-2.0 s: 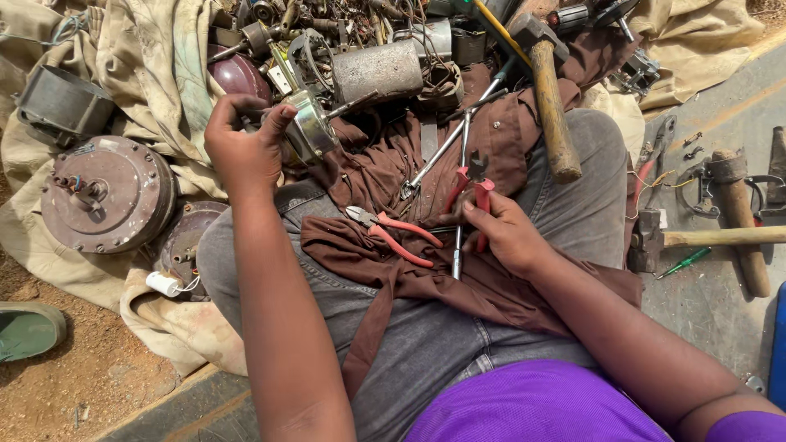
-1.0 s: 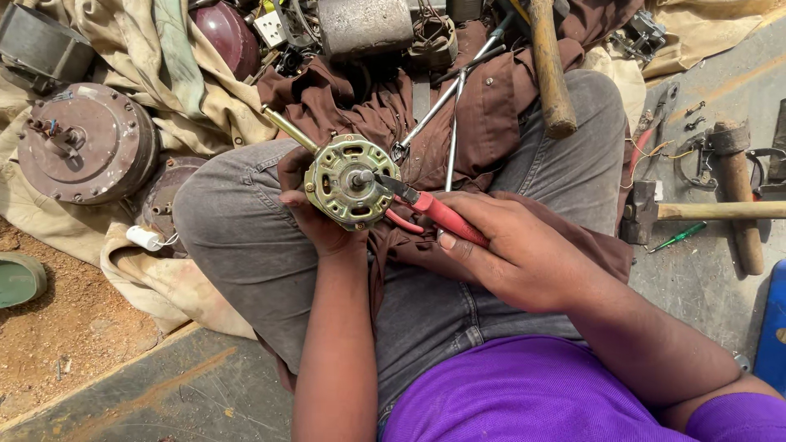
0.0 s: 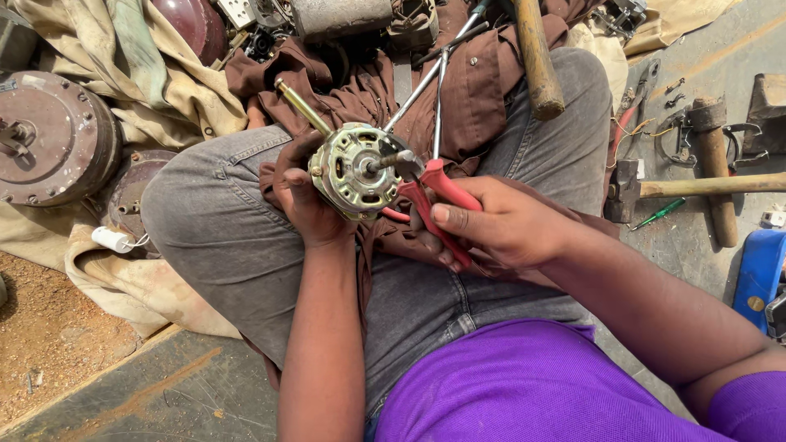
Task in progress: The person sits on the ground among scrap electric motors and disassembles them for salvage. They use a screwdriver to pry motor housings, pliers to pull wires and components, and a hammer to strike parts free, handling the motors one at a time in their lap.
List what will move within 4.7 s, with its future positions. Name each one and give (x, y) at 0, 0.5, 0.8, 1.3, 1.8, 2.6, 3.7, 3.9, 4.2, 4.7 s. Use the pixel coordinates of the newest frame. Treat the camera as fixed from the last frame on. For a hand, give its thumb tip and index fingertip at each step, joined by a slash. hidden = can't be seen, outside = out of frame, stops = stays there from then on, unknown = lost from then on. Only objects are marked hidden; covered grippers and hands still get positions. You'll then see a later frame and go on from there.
small metal fan motor with white gearbox: (357, 169) (362, 188) (365, 185) (368, 173) (408, 192) (412, 189) (378, 191) (342, 167) (354, 162) (377, 162)
red-handled cutting pliers: (430, 192) (530, 145) (508, 123) (418, 125) stops
left hand: (293, 180)/(321, 135) (284, 171)/(339, 122) (284, 168)/(339, 126) (291, 162)/(345, 127) (353, 192)/(374, 145) (396, 187)/(382, 149) (275, 161)/(283, 109) (312, 162)/(287, 103) (388, 164)/(325, 111) (416, 183)/(367, 116)
right hand: (439, 229)/(417, 256) (512, 193)/(510, 181) (501, 157)/(492, 128) (458, 198)/(463, 121) (469, 216)/(466, 191) (484, 210)/(474, 188) (438, 221)/(445, 215) (403, 211)/(406, 195) (406, 203)/(400, 173) (412, 233)/(407, 215)

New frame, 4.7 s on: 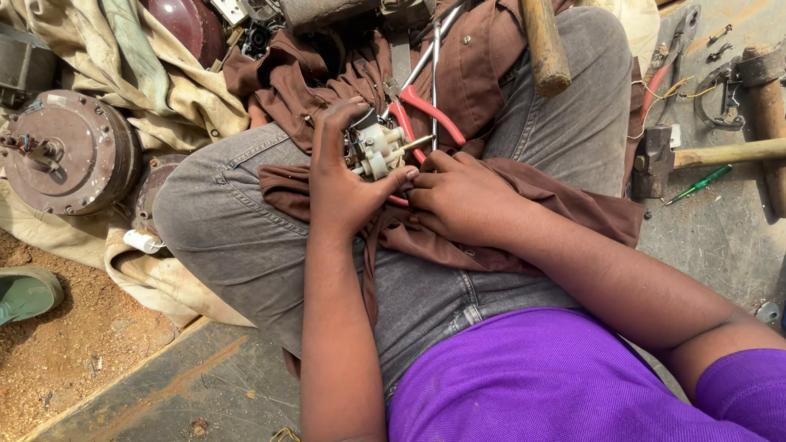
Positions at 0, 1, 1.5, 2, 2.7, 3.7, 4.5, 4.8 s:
small metal fan motor with white gearbox: (377, 152) (408, 168) (403, 153) (420, 162) (408, 156) stops
long yellow screwdriver with green handle: hidden hidden hidden hidden (604, 84) (542, 84) (549, 79) (548, 80)
left hand: (417, 171)/(360, 106) (386, 163)/(404, 140) (496, 226)/(471, 148) (452, 167)/(434, 118) (409, 125)/(416, 107) (408, 120)/(421, 114) stops

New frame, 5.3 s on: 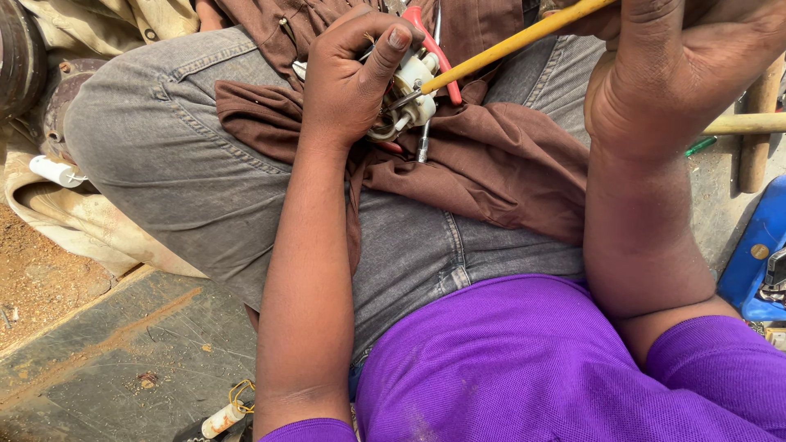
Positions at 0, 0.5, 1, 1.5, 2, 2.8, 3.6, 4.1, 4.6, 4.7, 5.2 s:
long yellow screwdriver with green handle: (582, 10) (624, 42) (631, 32) (628, 74) (634, 39) (599, 12) (553, 18) (561, 14) (570, 34) (573, 31) (589, 19)
left hand: (410, 38)/(413, 40) (403, 36)/(404, 41) (389, 31)/(410, 37) (383, 31)/(410, 31) (383, 29)/(408, 27) (384, 26)/(409, 22) (384, 23)/(410, 19) (382, 26)/(410, 20) (385, 27)/(410, 21) (385, 28)/(410, 22) (413, 66)/(413, 47)
right hand: outside (595, 17)/outside outside outside outside (648, 2)/outside (635, 2)/outside (650, 4)/outside (614, 14)/outside (606, 11)/outside (594, 27)/outside

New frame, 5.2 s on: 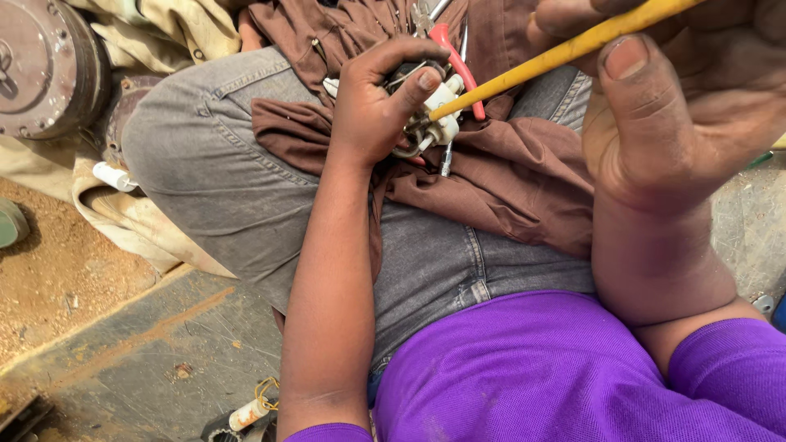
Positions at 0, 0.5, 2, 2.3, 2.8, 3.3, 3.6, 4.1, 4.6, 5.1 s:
small metal fan motor with white gearbox: (429, 112) (425, 108) (416, 135) (419, 125) (422, 124) (426, 127) stops
long yellow screwdriver with green handle: (614, 29) (684, 81) (695, 3) (683, 6) (687, 27) (697, 9) (695, 15) (692, 24) (684, 20) (677, 14)
left hand: (437, 78)/(438, 58) (402, 67)/(422, 63) (426, 145)/(386, 127) (389, 128)/(383, 125) (375, 134)/(384, 129) (389, 137)/(390, 138) (386, 131)/(394, 136) (387, 128)/(397, 134) stops
right hand: (618, 38)/outside (558, 87)/(637, 17) (594, 29)/outside (560, 58)/outside (563, 68)/(628, 1) (582, 50)/outside (582, 58)/outside (584, 60)/outside (595, 51)/outside (589, 45)/outside

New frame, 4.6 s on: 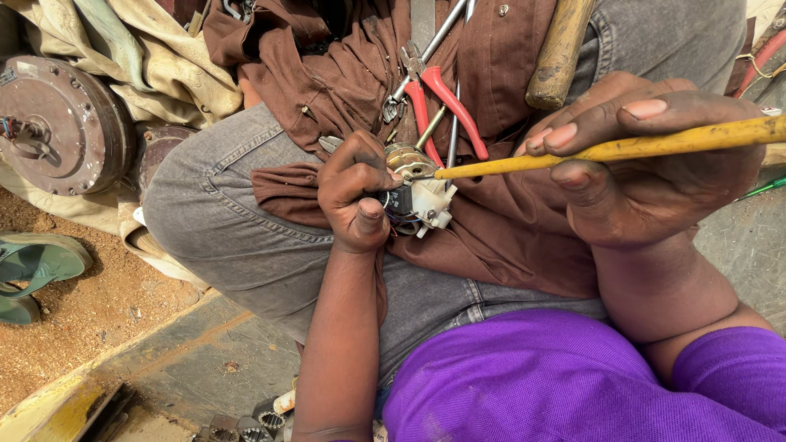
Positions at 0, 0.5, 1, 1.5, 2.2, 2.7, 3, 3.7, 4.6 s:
small metal fan motor with white gearbox: (415, 193) (417, 192) (416, 190) (419, 191) (424, 195) (424, 190) (422, 188) (424, 192) (437, 205)
long yellow screwdriver with green handle: (657, 145) (654, 131) (652, 116) (643, 160) (653, 146) (681, 148) (677, 141) (674, 152) (586, 138)
left hand: (375, 211)/(393, 186) (372, 211)/(394, 183) (367, 204)/(392, 183) (379, 210)/(400, 178) (385, 192)/(421, 164) (378, 202)/(406, 176) (378, 206)/(400, 178) (380, 201)/(407, 171) (462, 167)/(453, 145)
right hand: (567, 159)/(627, 107) (563, 148)/(643, 85) (545, 145)/(642, 93) (534, 175)/(582, 120) (559, 163)/(610, 105) (537, 162)/(578, 113) (531, 161)/(573, 107) (518, 169)/(577, 112) (538, 179)/(588, 131)

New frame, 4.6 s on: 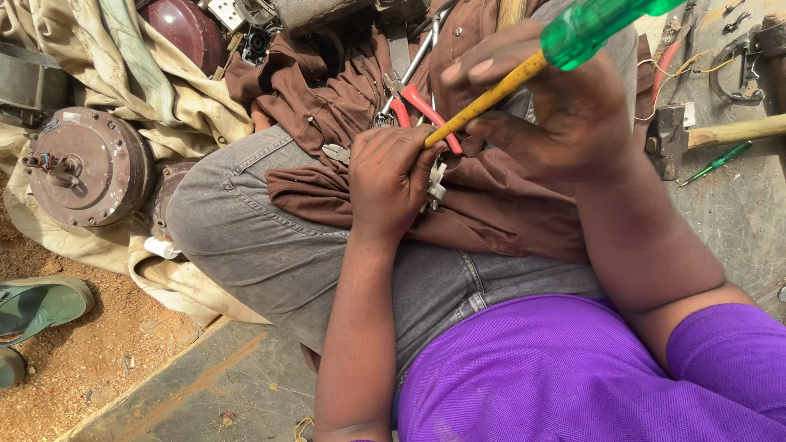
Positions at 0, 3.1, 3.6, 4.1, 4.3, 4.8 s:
small metal fan motor with white gearbox: (427, 182) (406, 158) (414, 156) (402, 156) (400, 156) (407, 156)
long yellow screwdriver with green handle: (528, 70) (483, 50) (471, 59) (442, 77) (429, 85) (466, 17)
left hand: (444, 145)/(434, 128) (413, 151)/(391, 133) (384, 113)/(385, 133) (351, 138)/(371, 159) (344, 150)/(371, 163) (373, 130)/(383, 152)
right hand: (503, 120)/(526, 56) outside outside unknown

